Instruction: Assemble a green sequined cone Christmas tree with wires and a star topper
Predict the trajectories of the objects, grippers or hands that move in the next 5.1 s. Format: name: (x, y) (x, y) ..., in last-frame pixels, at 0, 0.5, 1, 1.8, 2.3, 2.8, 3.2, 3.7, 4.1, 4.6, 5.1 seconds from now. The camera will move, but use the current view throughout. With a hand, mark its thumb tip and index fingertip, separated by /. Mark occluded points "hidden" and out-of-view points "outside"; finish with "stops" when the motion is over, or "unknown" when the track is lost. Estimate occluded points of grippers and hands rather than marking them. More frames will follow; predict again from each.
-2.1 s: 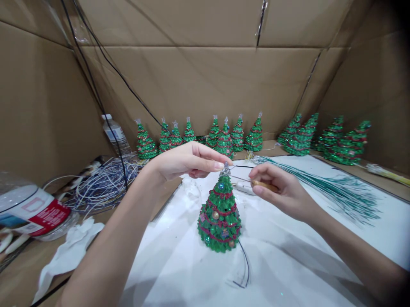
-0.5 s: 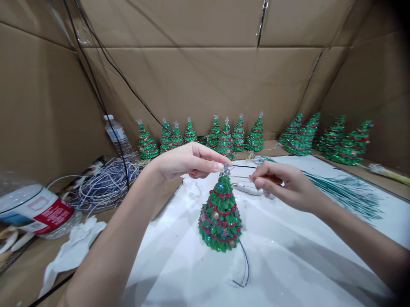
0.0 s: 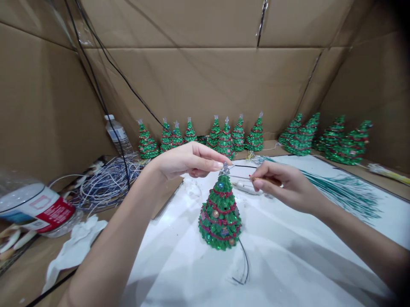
wooden-handled metal awl: (255, 179) (255, 179) (255, 180) (257, 179) (260, 177) stops
right hand: (254, 182)/(256, 184) (254, 182)/(255, 186) (255, 185)/(255, 186) (255, 184)/(252, 179) (257, 182)/(257, 179) (258, 182)/(261, 177) (260, 178)/(264, 180) (262, 182)/(264, 185) (264, 181)/(263, 188) (265, 184)/(261, 186) (264, 181)/(262, 181)

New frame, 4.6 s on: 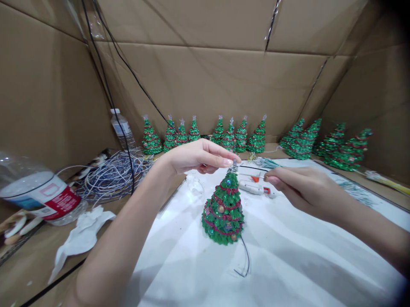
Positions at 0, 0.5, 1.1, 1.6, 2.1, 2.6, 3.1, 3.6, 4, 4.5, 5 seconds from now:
wooden-handled metal awl: (269, 178) (270, 177) (272, 177) (270, 177) (271, 178) (274, 177) (268, 177) (266, 177) (270, 180) (266, 176) (248, 182)
right hand: (271, 182)/(267, 185) (270, 179)/(268, 179) (271, 181)/(274, 183) (271, 176)/(274, 185) (269, 176)/(276, 187) (266, 181)/(272, 179) (264, 179)/(275, 185) (264, 177)/(271, 190) (264, 183)/(273, 183) (265, 176)/(268, 183) (247, 177)/(262, 188)

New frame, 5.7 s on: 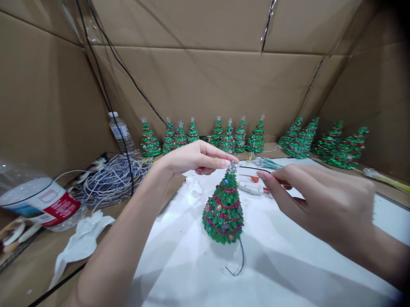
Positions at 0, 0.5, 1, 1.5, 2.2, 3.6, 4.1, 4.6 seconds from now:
green sequined Christmas tree with star topper: (224, 208) (224, 208) (227, 212) (232, 211) (249, 213) (251, 208) stops
wooden-handled metal awl: (266, 178) (264, 181) (251, 196) (275, 189) (261, 160) (254, 163) stops
left hand: (229, 166)/(238, 166) (231, 167)/(238, 166) (238, 170)/(246, 169) (244, 177)/(231, 182) (242, 176)/(234, 185) (231, 177)/(224, 177) (230, 177)/(223, 178) (225, 174)/(220, 181)
right hand: (264, 177)/(279, 186) (265, 184)/(287, 201) (248, 196)/(269, 214) (270, 186)/(283, 197) (251, 167)/(246, 168) (239, 169)/(251, 180) (239, 169)/(255, 180) (239, 169)/(249, 181)

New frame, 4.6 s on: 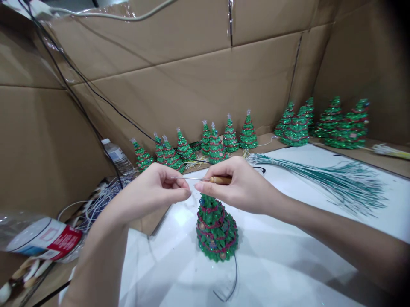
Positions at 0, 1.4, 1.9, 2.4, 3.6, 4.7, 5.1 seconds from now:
wooden-handled metal awl: (214, 180) (224, 173) (247, 193) (237, 200) (227, 201) (237, 208) (235, 198)
left hand: (189, 194)/(184, 202) (199, 194)/(195, 196) (202, 184)/(201, 188) (203, 185)/(199, 192) (203, 189)/(196, 197) (196, 194)/(199, 196) (194, 189)/(195, 195)
right hand: (195, 190)/(212, 198) (208, 176)/(214, 184) (240, 194)/(257, 208) (243, 204)/(245, 218) (241, 209)/(250, 231) (255, 220)/(251, 230) (243, 200)/(252, 218)

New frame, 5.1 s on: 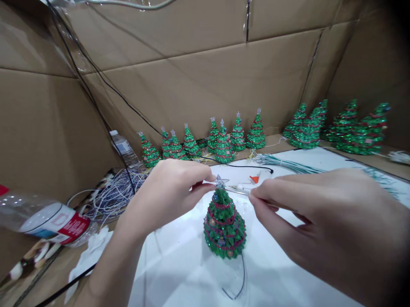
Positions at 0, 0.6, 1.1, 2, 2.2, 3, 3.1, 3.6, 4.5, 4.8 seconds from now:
wooden-handled metal awl: (253, 195) (267, 189) (265, 200) (272, 194) (266, 194) (248, 199) (249, 198) (248, 201) stops
left hand: (209, 184)/(209, 190) (210, 186)/(209, 192) (210, 194)/(220, 185) (211, 189)/(215, 184) (212, 187)/(213, 186) (213, 185)/(212, 190) (212, 184)/(212, 190) stops
right hand: (262, 197)/(270, 216) (261, 187)/(270, 203) (256, 195)/(263, 211) (267, 189)/(275, 204) (266, 192)/(272, 208) (266, 210)/(270, 229) (269, 207)/(277, 231) (266, 211)/(265, 226) (262, 214)/(257, 219) (262, 213)/(257, 219)

